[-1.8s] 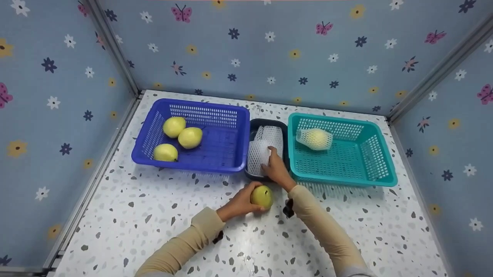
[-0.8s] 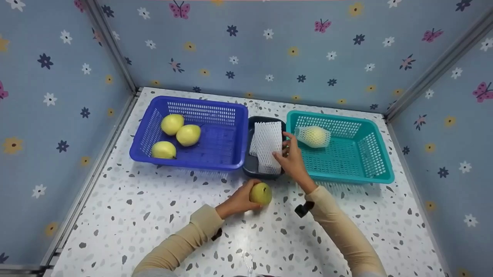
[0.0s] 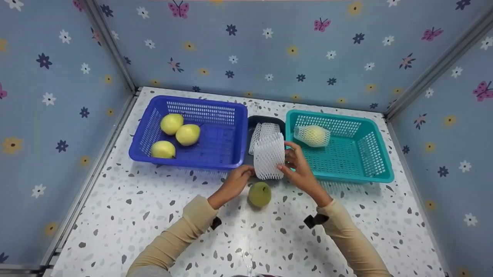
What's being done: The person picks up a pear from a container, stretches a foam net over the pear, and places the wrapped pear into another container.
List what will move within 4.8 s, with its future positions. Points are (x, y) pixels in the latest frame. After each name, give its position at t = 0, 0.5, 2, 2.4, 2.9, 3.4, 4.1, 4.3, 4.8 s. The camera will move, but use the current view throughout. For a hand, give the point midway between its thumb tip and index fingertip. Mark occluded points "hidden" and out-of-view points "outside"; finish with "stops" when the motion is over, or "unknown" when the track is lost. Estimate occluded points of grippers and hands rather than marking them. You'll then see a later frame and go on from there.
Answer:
white foam net sleeve: (269, 157) (261, 170) (258, 170) (263, 182) (262, 192) (261, 194) stops
left hand: (248, 167) (259, 169) (251, 160) (248, 165) (245, 175) stops
right hand: (275, 150) (264, 159) (265, 162) (267, 169) (266, 178) (265, 180) stops

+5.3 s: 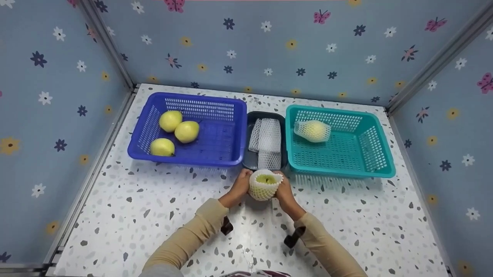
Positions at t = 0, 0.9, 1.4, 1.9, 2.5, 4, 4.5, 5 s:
yellow-green pear: (264, 185) (263, 180) (268, 176) (283, 162) (309, 140) (304, 148) (304, 149) (307, 156)
white foam net sleeve: (264, 186) (264, 181) (268, 176) (283, 161) (308, 139) (302, 148) (303, 149) (306, 156)
left hand: (246, 170) (253, 170) (252, 166) (247, 162) (229, 148) (224, 150) stops
right hand: (264, 171) (271, 164) (262, 173) (276, 158) (302, 138) (300, 146) (301, 147) (304, 141)

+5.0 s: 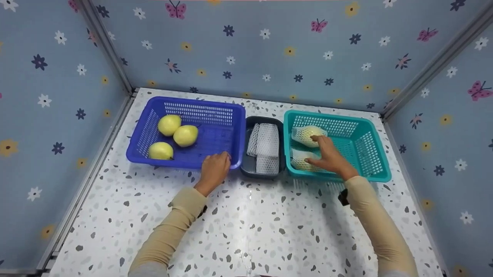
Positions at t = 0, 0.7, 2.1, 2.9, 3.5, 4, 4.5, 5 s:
yellow-green pear: (161, 152) (161, 152) (165, 151) (167, 151) (167, 150) (165, 147) (186, 144) (204, 147)
left hand: (223, 154) (223, 155) (163, 142) (165, 145) (166, 144) (168, 140) (182, 141) (201, 144)
right hand: (302, 146) (293, 163) (296, 167) stops

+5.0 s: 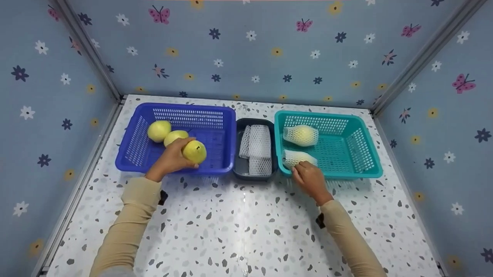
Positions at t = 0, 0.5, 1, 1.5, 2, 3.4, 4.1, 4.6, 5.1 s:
yellow-green pear: (194, 152) (217, 157) (242, 165) (249, 171) (251, 177) (250, 193) stops
left hand: (191, 149) (214, 153) (239, 162) (246, 167) (248, 174) (246, 190) stops
right hand: (289, 168) (289, 168) (289, 167) (275, 164) (248, 174) (246, 191) (251, 185) (249, 146) (248, 145)

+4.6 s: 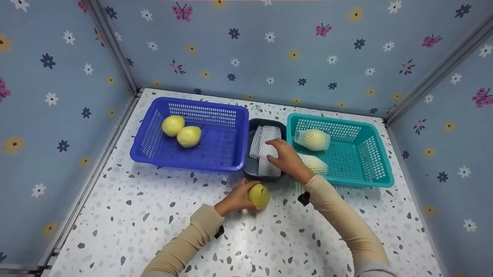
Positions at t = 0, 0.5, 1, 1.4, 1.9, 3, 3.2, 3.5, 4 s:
white foam net sleeve: (270, 142) (270, 139) (270, 140) (269, 140) (268, 134) (271, 164) (273, 167) (272, 169) (271, 171)
left hand: (254, 191) (253, 192) (254, 191) (254, 192) (254, 191) (254, 186) (249, 174) (249, 164) (250, 167)
right hand: (261, 146) (259, 145) (260, 149) (262, 144) (264, 131) (272, 150) (273, 154) (273, 157) (273, 158)

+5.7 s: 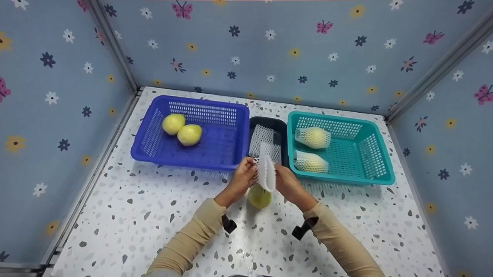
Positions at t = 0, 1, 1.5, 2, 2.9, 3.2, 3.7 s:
white foam net sleeve: (266, 172) (265, 178) (262, 192) (262, 195) (261, 197) (262, 198) (260, 194)
left hand: (251, 161) (248, 164) (247, 176) (246, 180) stops

